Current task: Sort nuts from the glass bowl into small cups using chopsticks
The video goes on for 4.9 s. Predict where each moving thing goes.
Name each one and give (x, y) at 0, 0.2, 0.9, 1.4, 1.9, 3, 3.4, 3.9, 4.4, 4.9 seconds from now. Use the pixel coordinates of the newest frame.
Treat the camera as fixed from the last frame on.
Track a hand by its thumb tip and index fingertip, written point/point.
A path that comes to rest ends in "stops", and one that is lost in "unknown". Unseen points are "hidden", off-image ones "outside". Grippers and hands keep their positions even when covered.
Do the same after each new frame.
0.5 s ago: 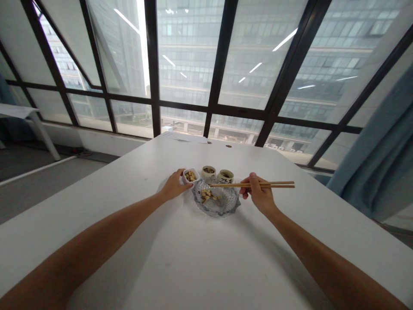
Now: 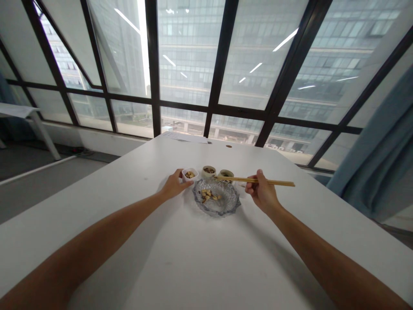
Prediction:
pair of wooden chopsticks: (255, 181) (257, 180) (241, 173) (246, 182) (247, 182) (249, 184) (241, 180) (245, 180) (263, 189) (258, 204)
right hand: (259, 168)/(251, 179) (262, 167)/(252, 179) (232, 166)/(231, 173) (237, 171)/(233, 184) (244, 171)/(239, 183) (240, 171)/(230, 180) (230, 168)/(226, 181) (240, 169)/(235, 180) (262, 177)/(255, 187) (253, 194)/(244, 200)

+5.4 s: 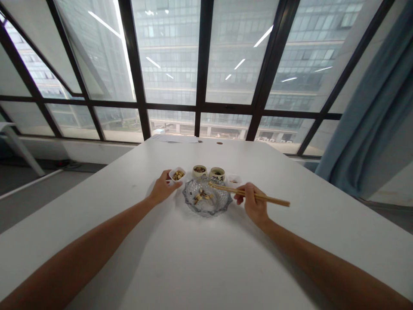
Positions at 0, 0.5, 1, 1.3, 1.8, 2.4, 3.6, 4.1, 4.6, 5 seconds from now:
pair of wooden chopsticks: (249, 194) (213, 176) (222, 185) (221, 185) (238, 180) (266, 175) (263, 177) (242, 185) (247, 175) (248, 176)
left hand: (181, 182)/(174, 173) (183, 185)/(177, 172) (183, 185)/(177, 174) (183, 185)/(177, 174) (183, 184)/(176, 175) (221, 177)/(217, 164) (216, 174)/(214, 164) (176, 174)/(172, 167) (180, 184)/(173, 173) (180, 184)/(174, 174)
right hand: (248, 183)/(238, 192) (205, 169)/(203, 178) (214, 176)/(213, 187) (210, 178)/(212, 190) (237, 168)/(230, 181) (261, 164)/(253, 173) (251, 166)/(244, 180) (232, 177)/(234, 189) (246, 163)/(240, 175) (246, 162)/(243, 174)

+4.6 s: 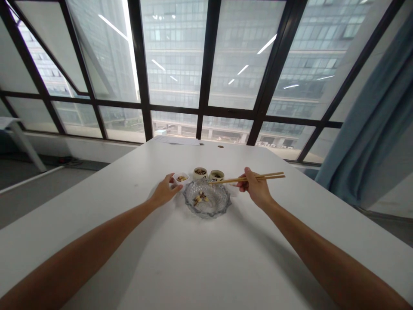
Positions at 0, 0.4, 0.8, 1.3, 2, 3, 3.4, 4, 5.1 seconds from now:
pair of wooden chopsticks: (247, 179) (247, 180) (246, 182) (251, 176) (273, 171) (237, 188) (236, 190) (238, 190) (241, 200)
left hand: (181, 186)/(174, 174) (181, 186)/(175, 175) (182, 187)/(177, 175) (181, 186)/(174, 175) (235, 191)/(235, 172) (185, 175)/(181, 167) (182, 182)/(175, 173) (184, 186)/(178, 177) (183, 187)/(177, 174)
right hand: (246, 167)/(240, 179) (246, 166)/(242, 178) (242, 169)/(236, 182) (250, 162)/(246, 175) (265, 161)/(261, 174) (228, 179)/(228, 192) (227, 182)/(227, 195) (237, 179)/(231, 191) (234, 191)/(227, 198)

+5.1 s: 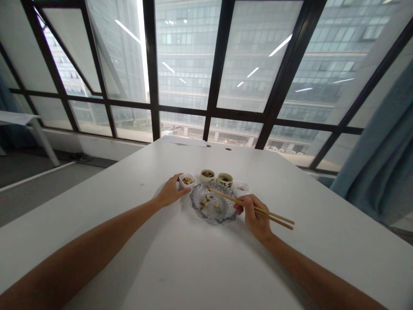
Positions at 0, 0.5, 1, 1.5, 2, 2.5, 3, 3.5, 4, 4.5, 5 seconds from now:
pair of wooden chopsticks: (253, 208) (255, 182) (241, 180) (249, 188) (243, 192) (249, 193) (242, 192) (242, 193) (246, 197) (254, 196) (256, 196)
left hand: (189, 189)/(183, 175) (209, 178)/(203, 167) (209, 181)/(207, 171) (210, 177)/(205, 172) (188, 174)/(184, 169) (189, 185)/(181, 173) stops
right hand: (245, 197)/(237, 204) (256, 171)/(246, 179) (234, 171)/(231, 180) (239, 178)/(237, 191) (232, 185)/(236, 198) (236, 185)/(240, 200) (229, 189)/(234, 200) (228, 188)/(234, 200) (232, 189)/(237, 203) (246, 185)/(242, 197) (258, 184)/(249, 194)

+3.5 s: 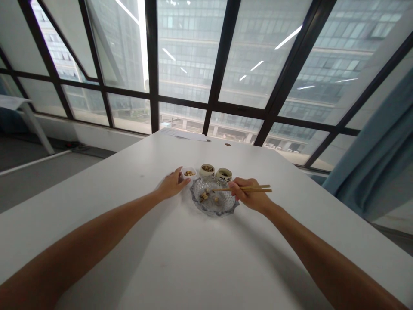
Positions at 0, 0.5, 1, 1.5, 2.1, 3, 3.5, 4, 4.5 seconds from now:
pair of wooden chopsticks: (241, 189) (245, 192) (253, 191) (254, 192) (249, 193) (275, 183) (259, 188) (271, 190) (242, 194)
left hand: (188, 179)/(182, 168) (188, 179)/(182, 168) (188, 179)/(183, 168) (188, 179)/(182, 168) (189, 180)/(183, 168) (229, 179)/(227, 164) (228, 181)/(227, 164) (215, 168)/(215, 160) (185, 171)/(183, 164)
right hand: (229, 183)/(234, 194) (233, 184)/(236, 198) (246, 181)/(241, 192) (258, 181)/(248, 190) (253, 182)/(243, 192) (279, 172)/(265, 179) (248, 181)/(247, 186) (259, 176)/(248, 185) (232, 186)/(231, 199)

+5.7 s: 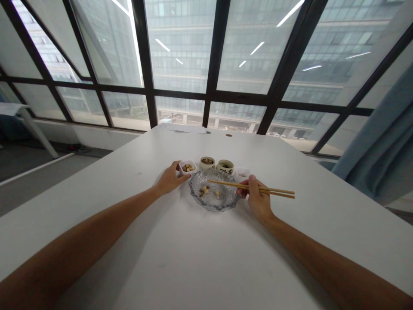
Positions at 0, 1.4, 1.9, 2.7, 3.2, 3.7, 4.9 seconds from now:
pair of wooden chopsticks: (252, 188) (265, 185) (301, 163) (299, 163) (256, 180) (249, 185) (251, 177)
left hand: (189, 175)/(183, 164) (186, 168)/(179, 159) (242, 178)/(241, 160) (239, 178)/(242, 161) (185, 156)/(187, 152) (183, 164)/(182, 161) (186, 168)/(183, 161)
right hand: (251, 175)/(241, 185) (260, 171)/(248, 180) (300, 147)/(286, 162) (299, 148)/(281, 164) (243, 172)/(240, 184) (237, 178)/(235, 190) (252, 164)/(244, 176)

